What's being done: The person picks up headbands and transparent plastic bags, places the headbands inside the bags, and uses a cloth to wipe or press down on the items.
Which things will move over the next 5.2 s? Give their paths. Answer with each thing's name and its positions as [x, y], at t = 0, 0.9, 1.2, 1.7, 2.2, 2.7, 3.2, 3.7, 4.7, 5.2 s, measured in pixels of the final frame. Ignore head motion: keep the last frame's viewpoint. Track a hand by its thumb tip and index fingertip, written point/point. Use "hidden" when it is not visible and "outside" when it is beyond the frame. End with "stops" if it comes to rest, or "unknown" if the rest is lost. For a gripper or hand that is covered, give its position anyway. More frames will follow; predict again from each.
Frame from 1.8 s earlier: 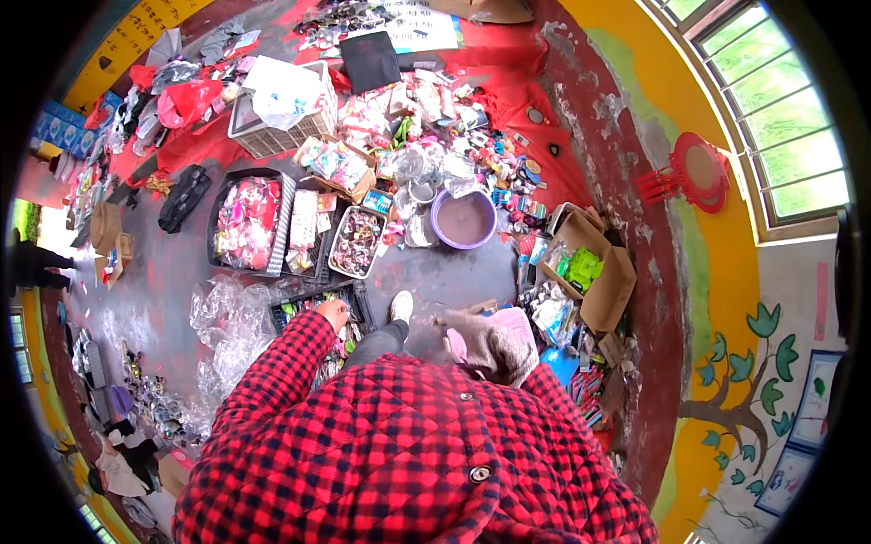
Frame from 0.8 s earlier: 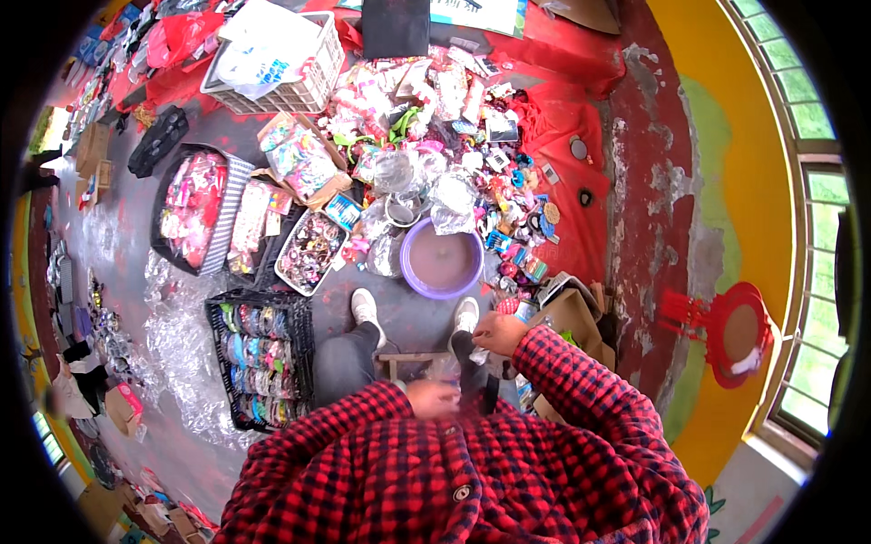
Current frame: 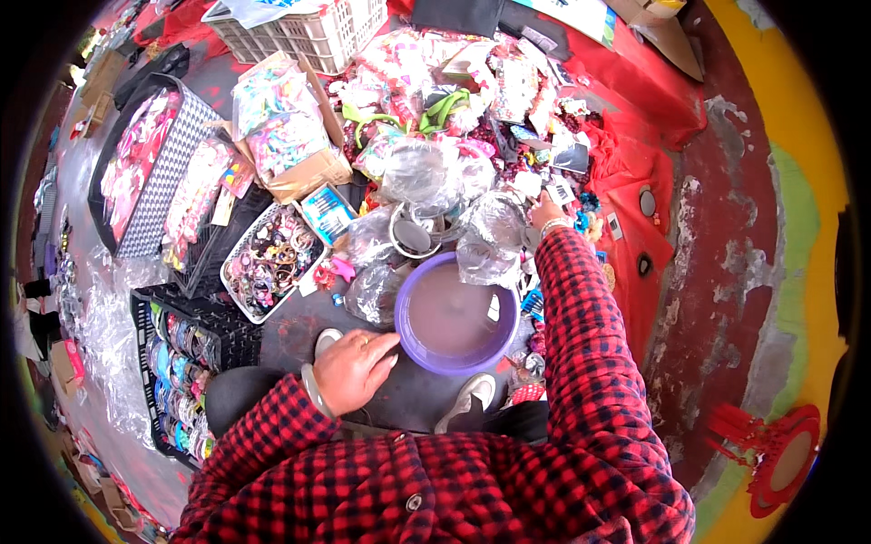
grey-pink wiping cloth: hidden [408, 516] [442, 466] [344, 520] [384, 493] [391, 486] [403, 504] [457, 482] [474, 462] [391, 492]
thin headband with pale bow: hidden [346, 478] [274, 487] [299, 473] [354, 480] [362, 487] [380, 508] [329, 496] [347, 477] [324, 473]
left hand: [393, 361]/[396, 337] [320, 496]/[374, 485] [255, 493]/[284, 479] [307, 487]/[324, 470] [358, 486]/[372, 475] [374, 503]/[388, 494] [377, 512]/[392, 505] [320, 507]/[339, 500] [329, 484]/[349, 477] [304, 459]/[324, 441]
right hand: [532, 209]/[540, 193] [396, 492]/[390, 490] [434, 457]/[438, 436] [397, 543]/[388, 518] [399, 498]/[373, 480] [388, 488]/[375, 478] [433, 508]/[393, 478] [510, 488]/[480, 467] [579, 458]/[540, 457] [392, 498]/[377, 469]

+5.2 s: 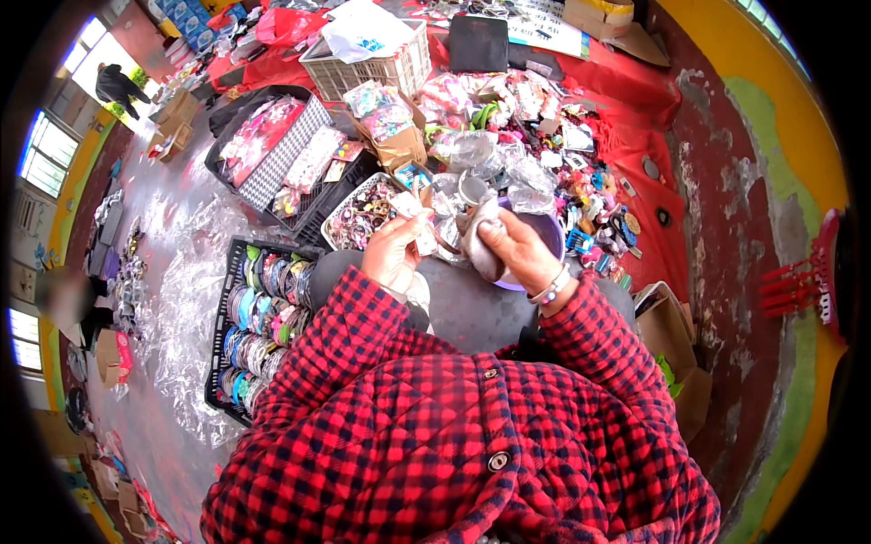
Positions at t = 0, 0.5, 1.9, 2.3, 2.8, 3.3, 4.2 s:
grey-pink wiping cloth: [482, 239] [475, 260] [466, 254] [444, 251] [461, 283] [448, 302] [519, 275]
thin headband with pale bow: [429, 234] [438, 241] [436, 221] [418, 211] [389, 229] [411, 190] [387, 184]
left hand: [416, 217]/[432, 212] [434, 231]/[445, 229] [405, 211]/[430, 217] [412, 218]/[437, 224] [361, 194]/[375, 208] [384, 201]/[413, 210] [347, 211]/[366, 220]
right hand: [483, 225]/[471, 218] [468, 258]/[467, 248] [461, 268]/[471, 257] [438, 263]/[443, 251] [451, 293]/[463, 285] [464, 305]/[466, 301] [513, 258]/[505, 252]

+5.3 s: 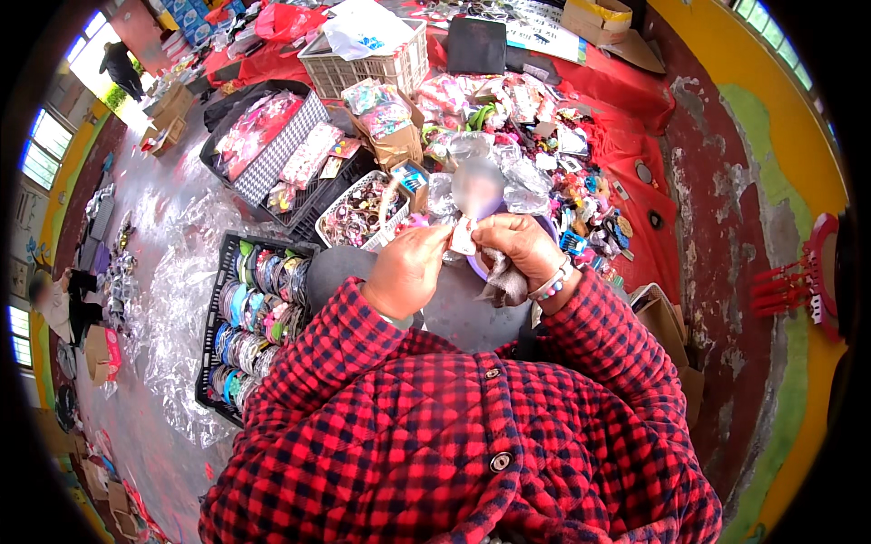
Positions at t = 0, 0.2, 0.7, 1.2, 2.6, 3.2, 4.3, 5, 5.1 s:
grey-pink wiping cloth: [502, 280] [500, 282] [518, 271] [512, 282] [524, 238] [528, 236] [473, 219] [538, 241] [543, 231]
thin headband with pale bow: [463, 235] [461, 237] [460, 243] [480, 246] [473, 242] [441, 238] [420, 209] [444, 232] [446, 237]
left hand: [448, 247]/[450, 229] [447, 237]/[457, 239] [466, 259]/[457, 246] [469, 279]/[465, 292] [468, 267]/[482, 262] [440, 235]/[452, 232] [417, 207]/[432, 203] [430, 249]/[440, 237] [434, 247]/[447, 244]
right hand: [479, 235]/[472, 240] [479, 236]/[470, 238] [490, 224]/[484, 231] [494, 251]/[481, 250] [525, 204]/[527, 202] [530, 198]/[525, 194] [482, 219]/[477, 193] [545, 201]/[529, 194] [554, 193]/[539, 181]

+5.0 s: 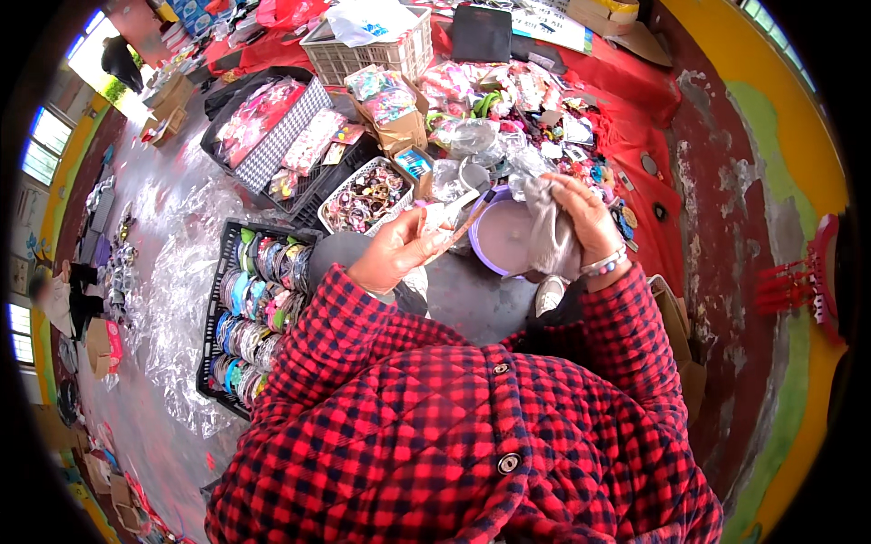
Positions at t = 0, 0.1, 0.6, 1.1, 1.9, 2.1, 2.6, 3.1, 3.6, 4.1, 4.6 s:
grey-pink wiping cloth: [547, 228] [553, 218] [487, 265] [502, 275] [544, 215] [507, 238] [473, 253] [465, 257] [486, 264] [458, 257] [484, 279]
thin headband with pale bow: [452, 218] [455, 222] [456, 221] [473, 242] [436, 213] [425, 206] [443, 225] [450, 231] [438, 224] [431, 179] [416, 167]
left hand: [438, 234]/[448, 223] [442, 232]/[455, 229] [465, 239]/[468, 229] [478, 256]/[475, 249] [415, 208]/[430, 213] [405, 192]/[416, 191] [433, 202]/[442, 199] [446, 209]/[453, 202] [410, 187]/[424, 188] [427, 200]/[451, 216] [392, 182]/[410, 200]
right hand: [555, 189]/[539, 181] [565, 180]/[549, 168] [481, 237]/[471, 204] [495, 260]/[482, 237] [570, 191]/[551, 175] [531, 217]/[518, 201] [467, 254]/[462, 219] [471, 251]/[470, 227] [493, 261]/[486, 243] [460, 256]/[464, 234] [492, 280]/[490, 267]

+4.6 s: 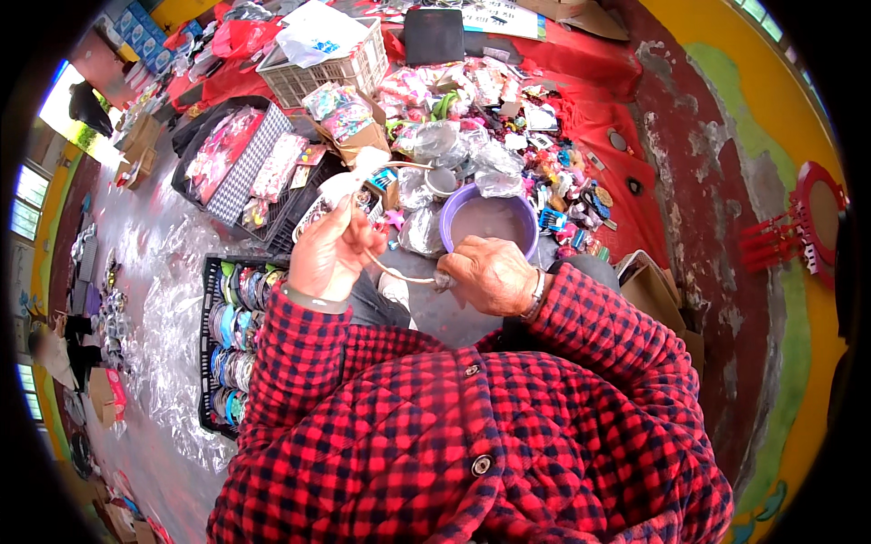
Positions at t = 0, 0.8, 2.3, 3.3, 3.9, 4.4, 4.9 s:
grey-pink wiping cloth: [449, 283] [443, 287] [440, 314] [469, 252] [453, 279] [517, 202] [503, 213]
thin headband with pale bow: [363, 184] [361, 201] hidden hidden hidden hidden hidden
white headband: hidden hidden hidden hidden [411, 171] [396, 142] [437, 199]
left hand: [341, 202]/[361, 217] [325, 218]/[342, 229] [340, 177]/[340, 177] [429, 202]/[426, 205] [411, 157]/[414, 159] [399, 162]/[401, 158] [452, 216]/[452, 205]
right hand: [457, 282]/[452, 270] [457, 274]/[444, 257] [434, 300]/[441, 293] [469, 242]/[471, 249] [455, 262]/[456, 270] [513, 182]/[494, 180] [513, 187]/[494, 191]

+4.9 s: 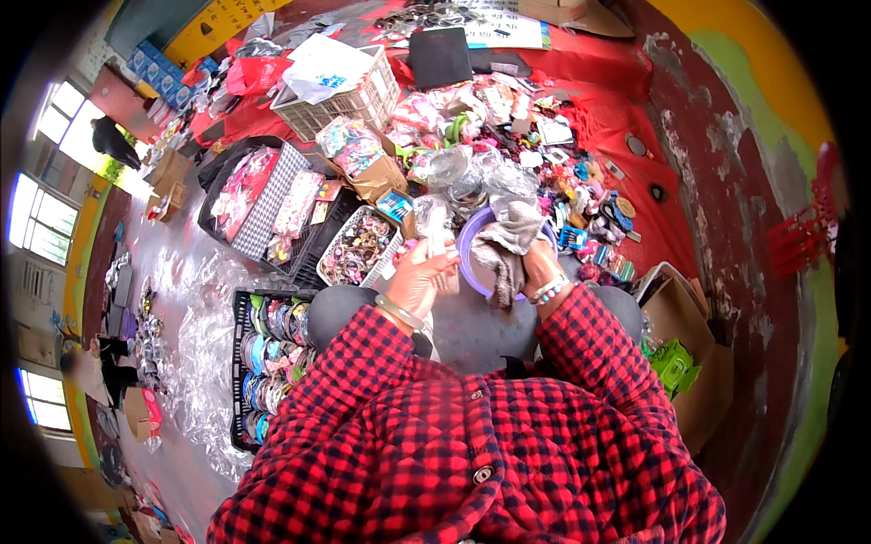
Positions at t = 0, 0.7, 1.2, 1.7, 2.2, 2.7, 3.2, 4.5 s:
grey-pink wiping cloth: [505, 246] [506, 260] [507, 268] [509, 247] [494, 254] [533, 229] [445, 266] [492, 257]
white headband: [435, 238] [438, 246] [470, 233] [464, 229] [472, 234] [441, 238] [464, 236] hidden
left hand: [450, 255]/[451, 243] [440, 242]/[445, 231] [488, 281]/[485, 270] [468, 267]/[470, 261] [473, 270]/[475, 273] [445, 255]/[448, 262] [480, 258]/[484, 246] [489, 306]/[501, 296]
right hand: [513, 219]/[495, 224] [495, 245]/[489, 256] [467, 283]/[464, 279] [490, 243]/[486, 243] [483, 255]/[461, 269] [523, 227]/[530, 229] [480, 266]/[474, 235] [519, 227]/[500, 226]

